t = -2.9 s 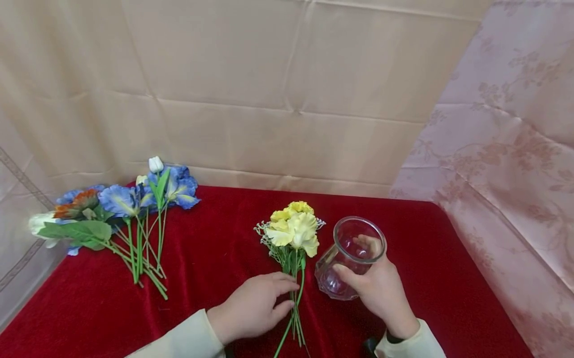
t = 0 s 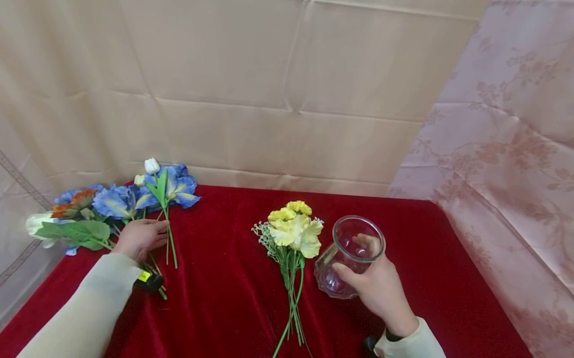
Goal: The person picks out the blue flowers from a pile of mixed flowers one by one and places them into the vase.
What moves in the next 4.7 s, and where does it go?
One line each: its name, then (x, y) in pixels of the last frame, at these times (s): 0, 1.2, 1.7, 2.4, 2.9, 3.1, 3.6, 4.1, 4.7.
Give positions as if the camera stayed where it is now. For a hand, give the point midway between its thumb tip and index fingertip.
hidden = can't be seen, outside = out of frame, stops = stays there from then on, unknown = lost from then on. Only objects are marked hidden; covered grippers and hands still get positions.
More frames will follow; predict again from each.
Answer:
white tulip with green leaves: (163, 200) (179, 195) (244, 218) (265, 257) (270, 257) stops
left hand: (168, 222) (190, 220) (247, 251) (263, 289) (263, 284) (248, 268) (178, 224) (159, 233) unknown

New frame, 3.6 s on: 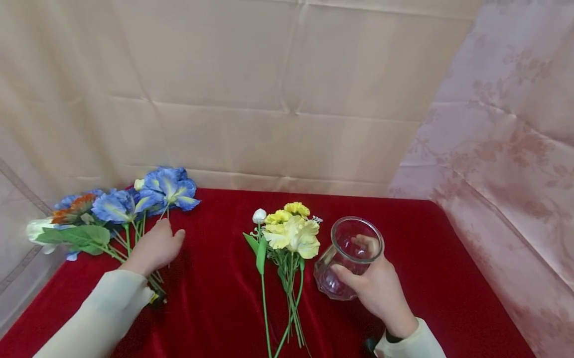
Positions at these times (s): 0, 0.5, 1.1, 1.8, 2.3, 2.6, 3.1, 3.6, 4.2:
blue iris: (169, 187) (169, 187) (175, 187) (183, 186) (194, 184) (230, 169) (286, 165) (353, 193) (447, 155)
left hand: (177, 227) (158, 236) unknown
right hand: (345, 252) (344, 254) (344, 255) (344, 252) (345, 253) (344, 252) (379, 251) (329, 240) (402, 189)

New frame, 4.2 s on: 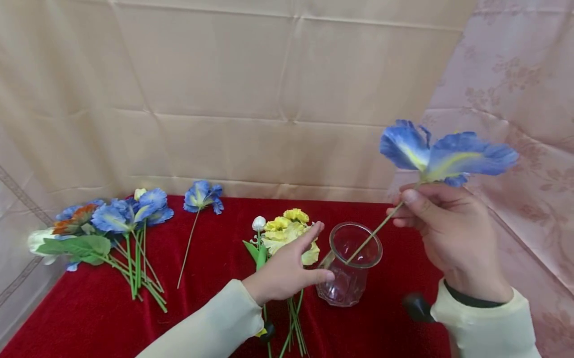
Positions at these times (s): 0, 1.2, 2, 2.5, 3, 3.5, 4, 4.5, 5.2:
blue iris: (439, 159) (353, 213) (349, 229) stops
blue iris: (204, 197) (204, 197) (204, 197) (204, 197) (204, 197) (211, 198) (213, 198) (213, 185) (256, 156)
left hand: (329, 245) (347, 257) (346, 261) (327, 245) (197, 194) (182, 216) (209, 231) (217, 226) (264, 225)
right hand: (398, 194) (354, 229) (350, 255) (350, 257) (350, 257) (350, 257) (351, 255) (351, 256) (358, 303)

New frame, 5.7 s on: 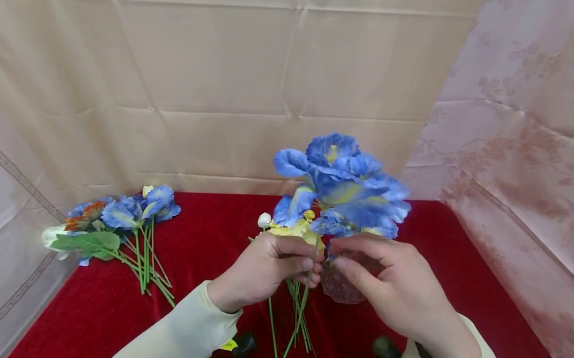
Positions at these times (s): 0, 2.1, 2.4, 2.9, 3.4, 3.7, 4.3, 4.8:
blue iris: (341, 186) (388, 198) stops
left hand: (320, 264) (351, 248) (351, 247) (346, 251) (223, 207) (137, 217) (135, 220) (174, 221)
right hand: (335, 257) (375, 230) (367, 253) (352, 255) stops

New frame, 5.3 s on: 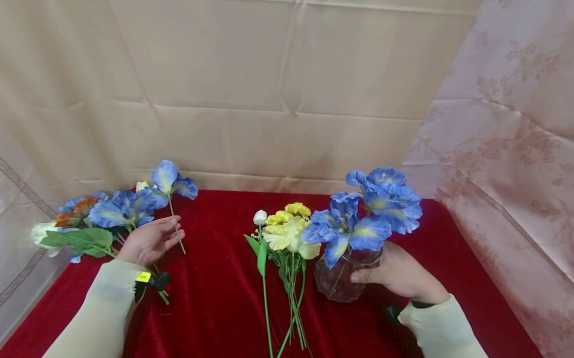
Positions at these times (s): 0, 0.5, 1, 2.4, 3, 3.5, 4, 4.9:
blue iris: (171, 183) (186, 166) (231, 163) (458, 212) (486, 206) (403, 217) (395, 222) (395, 222)
left hand: (180, 219) (203, 215) (241, 226) (329, 295) (339, 258) (346, 257) (344, 255) unknown
right hand: (350, 251) (350, 251) (367, 318) (419, 229) (445, 212) (389, 223) (412, 219) unknown

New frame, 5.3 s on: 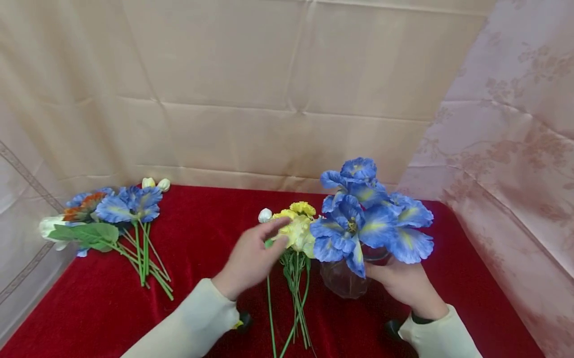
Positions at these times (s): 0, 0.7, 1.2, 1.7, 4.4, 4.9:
blue iris: (128, 205) (128, 205) (135, 205) (143, 201) hidden (405, 223)
left hand: (288, 224) (122, 214) (145, 221) (171, 220) (340, 261) (350, 256)

